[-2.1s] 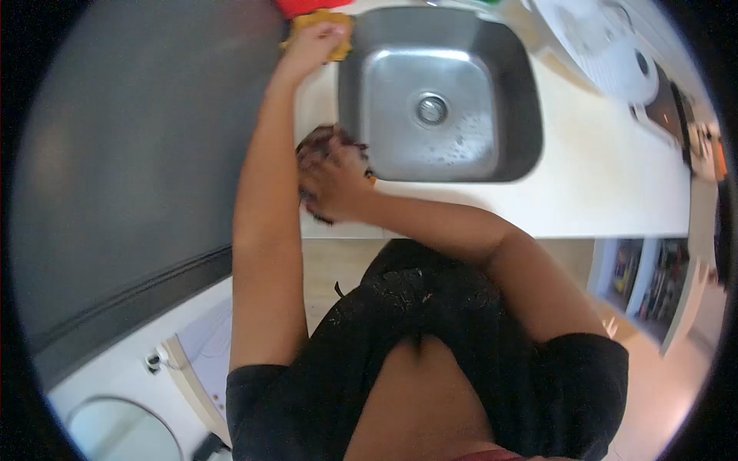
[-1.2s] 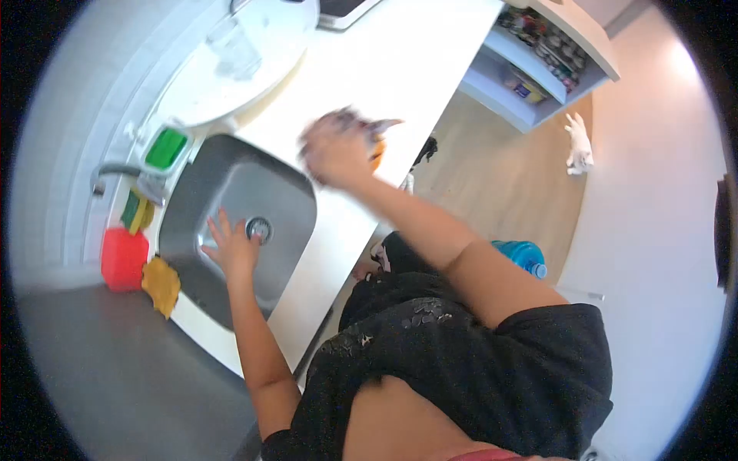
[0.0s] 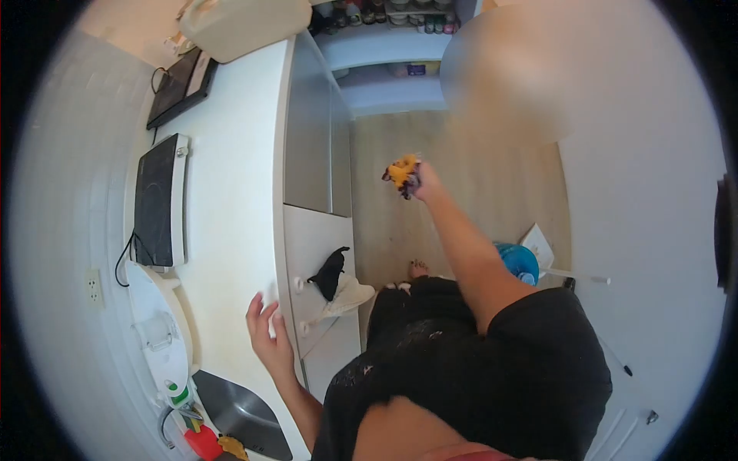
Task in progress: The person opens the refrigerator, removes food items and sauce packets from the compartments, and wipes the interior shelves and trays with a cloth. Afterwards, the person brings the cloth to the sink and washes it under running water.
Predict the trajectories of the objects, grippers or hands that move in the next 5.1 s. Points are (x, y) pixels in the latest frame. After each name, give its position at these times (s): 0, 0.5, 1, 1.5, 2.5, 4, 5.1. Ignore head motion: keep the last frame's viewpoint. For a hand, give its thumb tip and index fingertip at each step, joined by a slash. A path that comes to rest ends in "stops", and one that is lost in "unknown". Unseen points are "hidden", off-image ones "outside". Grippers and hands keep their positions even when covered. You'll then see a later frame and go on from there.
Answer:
multicolored woven rag: (404, 175) (494, 200) (492, 171) (506, 275) (486, 460) outside outside
gray lower refrigerator door: hidden hidden hidden hidden outside outside (405, 455)
left hand: (276, 314)/(275, 305) (347, 232)/(346, 217) (338, 181)/(332, 169) (411, 315)/(403, 321) outside outside outside
right hand: (413, 156)/(401, 157) (490, 189)/(494, 185) (486, 172)/(488, 171) (409, 127)/(411, 126) outside outside outside

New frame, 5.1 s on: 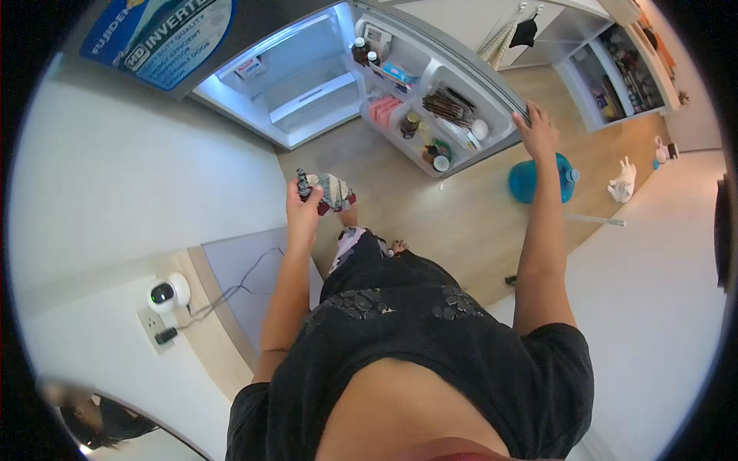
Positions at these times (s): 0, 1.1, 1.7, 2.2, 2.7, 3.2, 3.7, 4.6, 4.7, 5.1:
multicolored woven rag: (327, 191) (561, 31) outside outside outside outside outside outside outside outside
gray lower refrigerator door: (436, 92) (438, 66) stops
left hand: (320, 186)/(310, 176) (324, 67)/(329, 72) (342, 36)/(346, 41) (325, 64)/(331, 69) (315, 79)/(322, 82) (307, 92)/(313, 96) (294, 94)/(300, 97) (334, 87)/(335, 92) (338, 82)/(339, 87) (347, 56)/(348, 56)
right hand: (513, 115)/(525, 101) (557, 28)/(556, 28) outside (390, 3)/outside (396, 15)/(379, 2) (375, 2)/outside (373, 2)/outside outside outside outside

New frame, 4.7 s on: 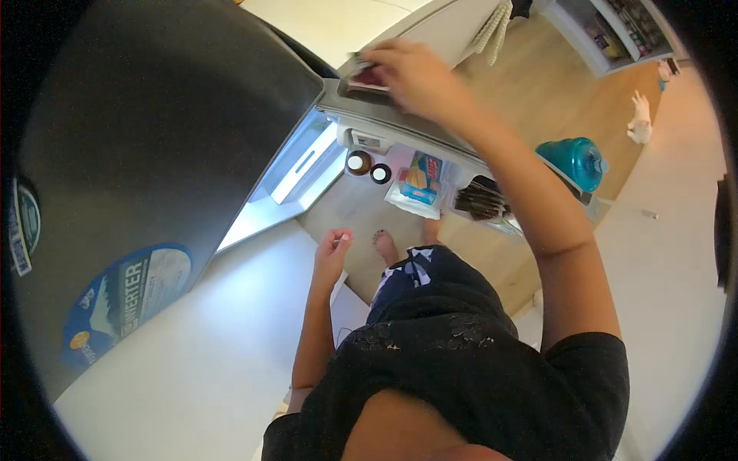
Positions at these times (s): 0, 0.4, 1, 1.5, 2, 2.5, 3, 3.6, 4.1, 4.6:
multicolored woven rag: (371, 75) (469, 74) (393, 90) (507, 131) (580, 199) (621, 217) (597, 231) (552, 195) (361, 111) (468, 126)
gray lower refrigerator door: (454, 150) (454, 150) (454, 171) (473, 176) (478, 182) (489, 186) (491, 182) (476, 165) (464, 149) (480, 146)
left hand: (347, 234)/(349, 232) (345, 215)/(345, 211) (351, 128)/(360, 95) (371, 124)/(368, 93) (391, 122)/(369, 91) (388, 122)/(361, 90) (388, 122)/(360, 90) (385, 125)/(357, 98) (313, 240)/(305, 228) (336, 233)/(334, 223)
right hand: (381, 69)/(369, 56) (475, 73)/(453, 66) (411, 114)/(411, 109) (521, 154)/(515, 148) (588, 217)/(582, 208) (619, 237)/(619, 215) (594, 232)/(600, 216) (547, 220)/(550, 188) (351, 127)/(327, 102) (474, 136)/(471, 111)

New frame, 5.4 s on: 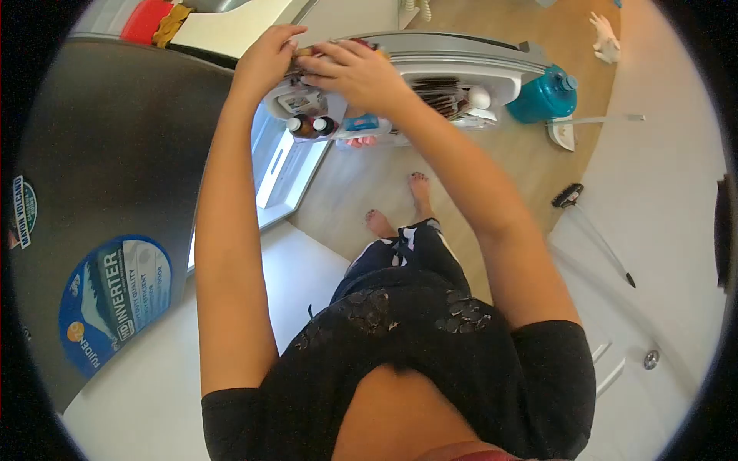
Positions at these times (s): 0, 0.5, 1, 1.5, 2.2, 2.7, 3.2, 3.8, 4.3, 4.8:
multicolored woven rag: (334, 58) (504, 133) (375, 131) (373, 134) (388, 117) outside outside outside outside outside
gray lower refrigerator door: (398, 69) (378, 69) stops
pair of small brown bottles with white caps: (311, 126) (311, 126) (313, 125) (322, 124) (265, 85) (246, 13) stops
blue food pouch and packet: (361, 124) (361, 124) (351, 116) (350, 119) (349, 118) outside outside outside outside hidden
left hand: (293, 39)/(303, 29) (278, 123)/(273, 106) (311, 137)/(301, 115) (322, 133)/(319, 119) (241, 78)/(224, 68) outside outside outside outside (282, 121)/(271, 110)
right hand: (344, 84)/(312, 73) (499, 128)/(506, 114) (365, 120)/(348, 100) (365, 116)/(356, 98) (366, 96)/(355, 81) outside outside outside outside outside

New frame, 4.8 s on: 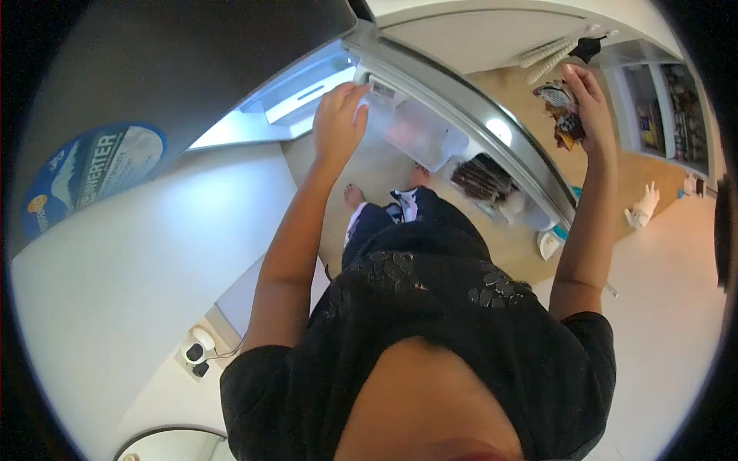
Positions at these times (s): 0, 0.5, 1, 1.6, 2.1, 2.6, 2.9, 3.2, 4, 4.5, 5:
multicolored woven rag: (562, 112) (543, 206) (553, 252) (556, 247) (497, 215) (396, 111) (378, 108) (390, 126) (421, 127) (403, 240) (363, 125)
gray lower refrigerator door: (467, 127) (460, 131) (486, 145) (503, 147) (483, 135) (469, 124) (466, 128) stops
small white cartons: (382, 91) (387, 116) (562, 27) outside hidden hidden hidden hidden hidden hidden hidden
left hand: (364, 103)/(364, 86) (377, 125)/(385, 112) (553, 48)/(570, 0) outside (584, 9)/outside (351, 113)/(346, 97) (351, 109)/(352, 101) (350, 108)/(352, 101) (351, 125)/(352, 113) (351, 134)/(351, 121) (353, 133)/(354, 120)
right hand: (564, 66)/(561, 67) (565, 170)/(558, 166) (584, 230)/(577, 222) (586, 231)/(578, 221) (499, 237)/(514, 204) (407, 122)/(409, 106) (380, 116)/(369, 105) (399, 138)/(387, 131) (419, 140)/(428, 136) (415, 242)/(414, 235) (375, 138)/(363, 128)

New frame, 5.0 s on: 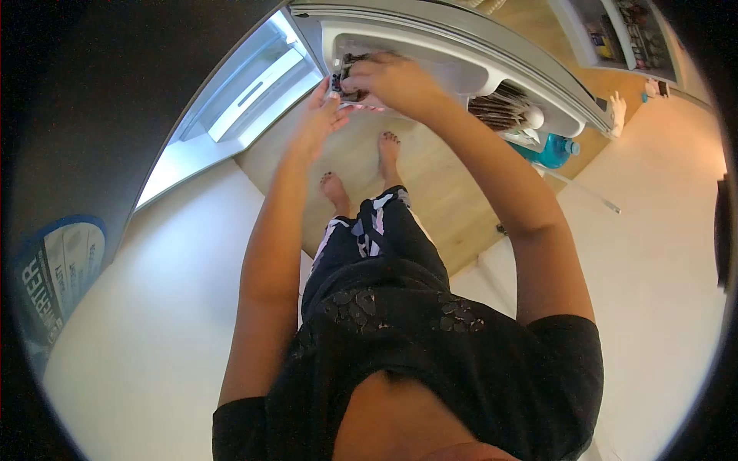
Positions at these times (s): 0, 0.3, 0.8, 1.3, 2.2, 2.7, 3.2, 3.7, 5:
multicolored woven rag: (352, 76) (393, 85) (431, 91) (524, 201) (360, 57) (491, 77) (600, 177) (410, 75) (387, 89)
right hand: (371, 89)/(353, 80) (412, 97)/(395, 100) (441, 109)/(432, 101) (513, 187)/(504, 176) (376, 77)/(359, 64) (488, 96)/(478, 76) (602, 182)/(604, 177) (439, 96)/(414, 78) (395, 96)/(378, 96)

